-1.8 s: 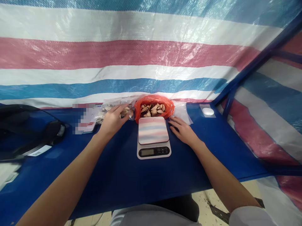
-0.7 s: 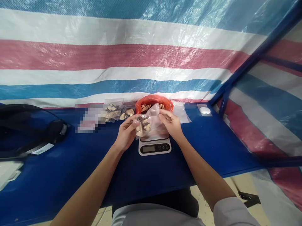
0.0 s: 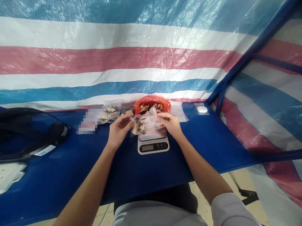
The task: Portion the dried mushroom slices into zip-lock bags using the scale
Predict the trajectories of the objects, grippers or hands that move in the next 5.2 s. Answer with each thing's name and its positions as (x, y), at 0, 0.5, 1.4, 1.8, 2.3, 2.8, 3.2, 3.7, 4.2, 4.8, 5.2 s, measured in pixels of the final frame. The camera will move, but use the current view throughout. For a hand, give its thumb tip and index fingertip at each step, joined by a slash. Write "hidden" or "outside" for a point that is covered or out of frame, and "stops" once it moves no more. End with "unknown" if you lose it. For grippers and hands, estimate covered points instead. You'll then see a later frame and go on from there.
clear zip-lock bag: (147, 124) (146, 122) (145, 121) (146, 121) (145, 120) (145, 123) (144, 121) (145, 118) stops
left hand: (135, 122)/(132, 115) (149, 112)/(147, 119) (150, 108)/(149, 113) (151, 110)/(149, 114) (147, 112)/(144, 116) (149, 111)/(146, 117) (141, 115)/(138, 117) (144, 112)/(142, 110) (151, 121)/(149, 108) (153, 120)/(152, 110) (153, 120)/(152, 112)
right hand: (156, 118)/(156, 116) (150, 115)/(148, 112) (147, 114)/(151, 118) (151, 114)/(152, 118) (152, 110)/(153, 112) (149, 115)/(149, 117) (153, 115)/(154, 116) (151, 112)/(153, 116) (152, 110)/(153, 114) (149, 114)/(150, 120) unknown

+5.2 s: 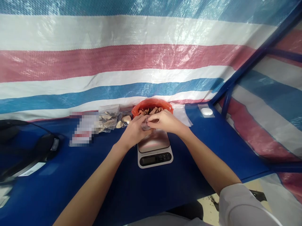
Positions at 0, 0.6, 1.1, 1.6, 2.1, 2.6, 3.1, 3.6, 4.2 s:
clear zip-lock bag: (147, 126) (145, 120) (144, 110) (146, 102) (146, 102) (149, 100) (148, 98) (148, 99) (140, 101)
left hand: (154, 129)/(153, 119) (144, 126)/(142, 125) (142, 114)/(140, 111) (143, 104)/(137, 96) (141, 96)/(139, 94) (146, 90)/(143, 92) (142, 90)/(138, 94) (140, 92)/(138, 96) (131, 91)/(131, 94)

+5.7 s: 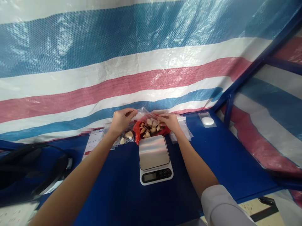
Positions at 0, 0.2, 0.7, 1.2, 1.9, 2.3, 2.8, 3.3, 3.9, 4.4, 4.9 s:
clear zip-lock bag: (145, 117) (144, 116) (144, 117) (143, 115) (142, 116) (140, 115) (142, 124) (144, 135) (148, 145) (147, 144) (146, 152)
left hand: (137, 112)/(137, 113) (138, 111)/(138, 113) (138, 111)/(138, 112) (138, 107)/(139, 110) (135, 108)/(135, 112) (133, 107)/(134, 111) (137, 124)/(136, 115) (133, 133)/(136, 131) (138, 143)/(139, 139) (130, 142)/(135, 141) (153, 142)/(150, 142)
right hand: (158, 118)/(156, 118) (155, 120)/(153, 120) (155, 120)/(154, 119) (153, 121)/(152, 121) (154, 121)/(153, 121) (153, 120)/(151, 119) (155, 123)/(155, 121) (157, 131)/(157, 126) (156, 140)/(157, 134) (159, 138)/(160, 133) (155, 140)/(153, 136)

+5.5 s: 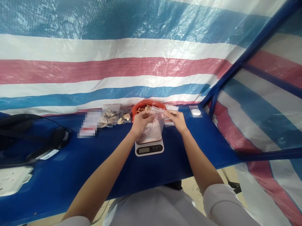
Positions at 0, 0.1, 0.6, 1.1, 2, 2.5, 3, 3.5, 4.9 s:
clear zip-lock bag: (153, 124) (156, 123) (173, 115) stops
left hand: (157, 115)/(155, 115) (160, 115)/(157, 115) (168, 116)/(169, 114) (176, 125)/(175, 121) (177, 126)/(174, 122) (176, 127)/(173, 121) (175, 126)/(172, 121) (158, 122)/(158, 118) (131, 135)/(130, 127)
right hand: (164, 112)/(163, 111) (166, 112)/(165, 111) (178, 105)/(178, 106) (175, 106)/(174, 106) (170, 113)/(168, 111) (168, 113)/(164, 111) (168, 111)/(164, 108) (172, 123)/(168, 121) (165, 132)/(162, 127)

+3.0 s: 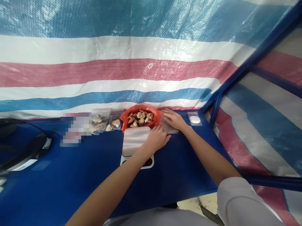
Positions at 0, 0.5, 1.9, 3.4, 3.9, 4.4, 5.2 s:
clear zip-lock bag: (100, 122) (100, 122) (100, 122) (100, 122) (99, 125) (127, 128) (130, 132)
left hand: (170, 136)/(167, 130) (148, 132)/(149, 128) (119, 144)/(120, 135) (102, 127)/(108, 122) (98, 125)/(102, 119) (113, 137)/(114, 128) (115, 134)/(117, 131)
right hand: (164, 118)/(160, 114) (166, 133)/(162, 130) (158, 142)/(155, 136) (157, 137)/(154, 132) (158, 137)/(154, 133) (145, 136)/(140, 129) (141, 131)/(142, 126)

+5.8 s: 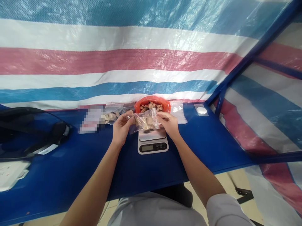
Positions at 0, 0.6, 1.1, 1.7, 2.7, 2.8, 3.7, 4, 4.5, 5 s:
clear zip-lock bag: (145, 121) (145, 125) (143, 123) (143, 122) (141, 122) (141, 121) (145, 116) (145, 113) (145, 115) (143, 115)
left hand: (134, 118)/(132, 114) (148, 114)/(146, 121) (149, 110)/(147, 115) (147, 113)/(145, 117) (140, 116)/(135, 119) (139, 116)/(134, 118) (149, 120)/(147, 103) (149, 117)/(148, 105) (150, 120)/(148, 105) (145, 119)/(143, 114)
right hand: (156, 117)/(156, 114) (148, 118)/(148, 115) (146, 115)/(145, 114) (148, 113)/(149, 115) (151, 118)/(152, 120) (151, 117)/(153, 120) (149, 113)/(151, 116) (152, 105)/(151, 107) (147, 114)/(149, 118) (151, 106)/(149, 108)

